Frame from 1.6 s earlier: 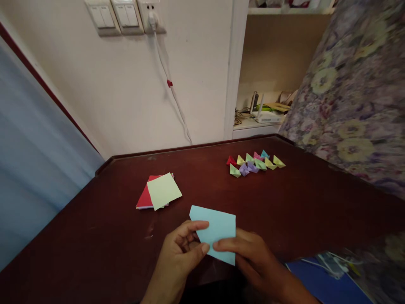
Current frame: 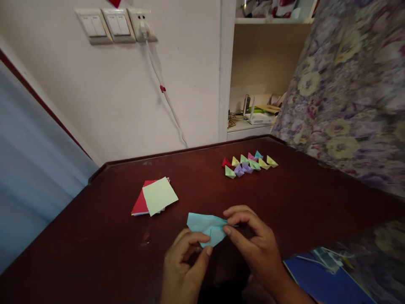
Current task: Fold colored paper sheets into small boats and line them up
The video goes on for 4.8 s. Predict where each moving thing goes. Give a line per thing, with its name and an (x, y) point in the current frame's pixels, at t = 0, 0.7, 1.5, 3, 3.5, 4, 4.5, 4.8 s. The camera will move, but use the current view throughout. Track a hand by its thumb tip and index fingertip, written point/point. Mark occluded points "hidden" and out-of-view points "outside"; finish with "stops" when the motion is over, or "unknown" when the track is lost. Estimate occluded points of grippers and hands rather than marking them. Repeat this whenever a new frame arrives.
light blue origami paper: (209, 227) (208, 228) (215, 239) (213, 239) (212, 236) (211, 238) (208, 232) (213, 248)
left hand: (210, 246)/(211, 245) (209, 249)/(218, 239) (203, 243)/(194, 223) (208, 237)/(206, 243) (198, 235)/(201, 233) (195, 238)/(196, 243) (208, 231)/(194, 216) (210, 244)/(206, 218)
right hand: (226, 225)/(228, 228) (220, 230)/(220, 223) (222, 238)/(226, 239) (219, 234)/(217, 232) (222, 234)/(220, 234) (223, 233)/(221, 244) (219, 232)/(227, 231) (230, 226)/(226, 213)

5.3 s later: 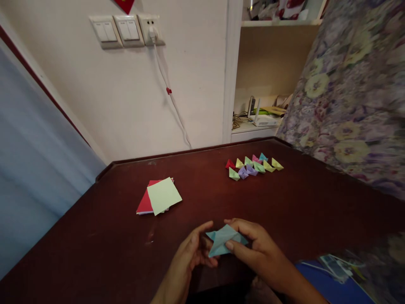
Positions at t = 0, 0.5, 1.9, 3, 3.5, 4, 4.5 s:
light blue origami paper: (225, 240) (214, 237) (214, 249) (216, 238) (214, 245) (215, 237) (216, 235)
left hand: (200, 234)/(214, 225) (211, 236)/(209, 230) (209, 244)/(210, 235) (212, 240)/(215, 246) (210, 235)/(210, 251) (214, 236)/(217, 245) (216, 233)/(219, 241)
right hand: (224, 243)/(221, 249) (222, 239)/(223, 239) (229, 245)/(220, 234) (219, 238)/(224, 241) (222, 239)/(228, 240) (216, 242)/(218, 243) (219, 232)/(224, 233)

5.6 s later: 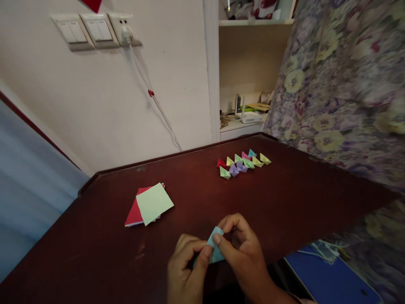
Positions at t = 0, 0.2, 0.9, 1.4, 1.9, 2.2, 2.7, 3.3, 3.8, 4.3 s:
light blue origami paper: (215, 246) (215, 249) (210, 262) (210, 261) (211, 261) (212, 269) (214, 269) (214, 268) (195, 247) (200, 255)
left hand: (209, 245)/(214, 256) (211, 245)/(213, 259) (208, 247)/(205, 266) (207, 246)/(207, 264) (210, 248)/(209, 267) (210, 251)/(208, 271) (214, 253)/(211, 274) (214, 251)/(210, 268) (195, 238)/(192, 244) (207, 253)/(206, 252)
right hand: (215, 236)/(224, 237) (215, 236)/(226, 237) (213, 232)/(213, 237) (211, 239)/(211, 247) (213, 240)/(214, 250) (215, 242)/(217, 250) (220, 238)/(222, 254) (215, 235)/(222, 255) (212, 253)/(217, 259) (211, 254)/(213, 256)

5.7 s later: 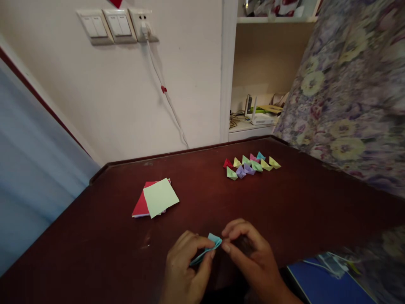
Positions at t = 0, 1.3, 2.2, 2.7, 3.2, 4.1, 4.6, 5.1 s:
light blue origami paper: (209, 247) (210, 251) (207, 262) (207, 258) (216, 268) (205, 251) (213, 240) (215, 247)
left hand: (209, 249)/(216, 252) (211, 253)/(213, 240) (217, 260)/(217, 271) (214, 258)/(213, 255) (211, 266)/(221, 280) (218, 248)/(210, 258) (211, 238)/(210, 242) (215, 244)/(213, 250)
right hand: (226, 246)/(228, 245) (223, 249)/(221, 228) (220, 257)/(225, 266) (222, 249)/(223, 260) (223, 255)/(224, 267) (220, 241)/(220, 251) (218, 240)/(217, 246) (225, 248)/(220, 251)

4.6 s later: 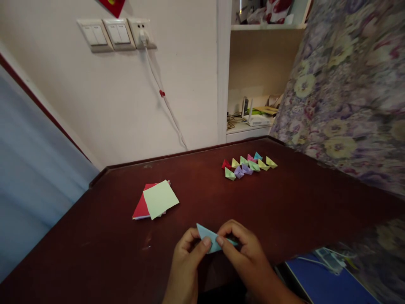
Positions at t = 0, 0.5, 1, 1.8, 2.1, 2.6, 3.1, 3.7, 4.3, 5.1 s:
light blue origami paper: (213, 238) (215, 244) (211, 237) (214, 254) (208, 255) (213, 237) (217, 248) (220, 251) (222, 251) (214, 239)
left hand: (211, 236)/(210, 240) (215, 242)/(213, 247) (208, 237)/(205, 223) (203, 235)/(206, 217) (202, 234)/(210, 222) (204, 236)/(216, 226) (217, 241)/(216, 251) (223, 244)/(222, 255) (217, 239)/(217, 253) (212, 237)/(208, 229)
right hand: (218, 238)/(217, 243) (225, 245)/(220, 248) (219, 250)/(209, 249) (222, 252)/(207, 248) (220, 256)/(202, 252) (220, 248)/(217, 249) (220, 244)/(218, 235) (221, 236)/(221, 247) (221, 231)/(223, 245) (221, 238)/(219, 235)

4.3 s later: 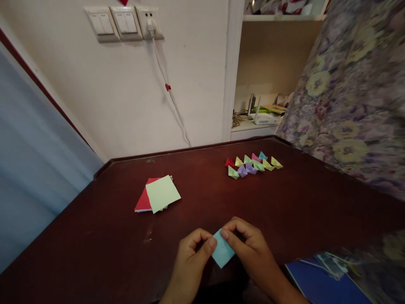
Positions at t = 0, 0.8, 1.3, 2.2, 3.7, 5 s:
light blue origami paper: (221, 248) (214, 236) (215, 238) (213, 235) (223, 250) (215, 243)
left hand: (218, 236)/(217, 250) (212, 234)/(209, 226) (213, 235)/(211, 230) (212, 236)/(201, 227) (218, 247)/(219, 222) (210, 237)/(211, 236)
right hand: (221, 229)/(223, 242) (221, 235)/(219, 232) (220, 235)/(221, 238) (222, 242)/(227, 242) (228, 231)/(220, 220) (220, 238)/(217, 240)

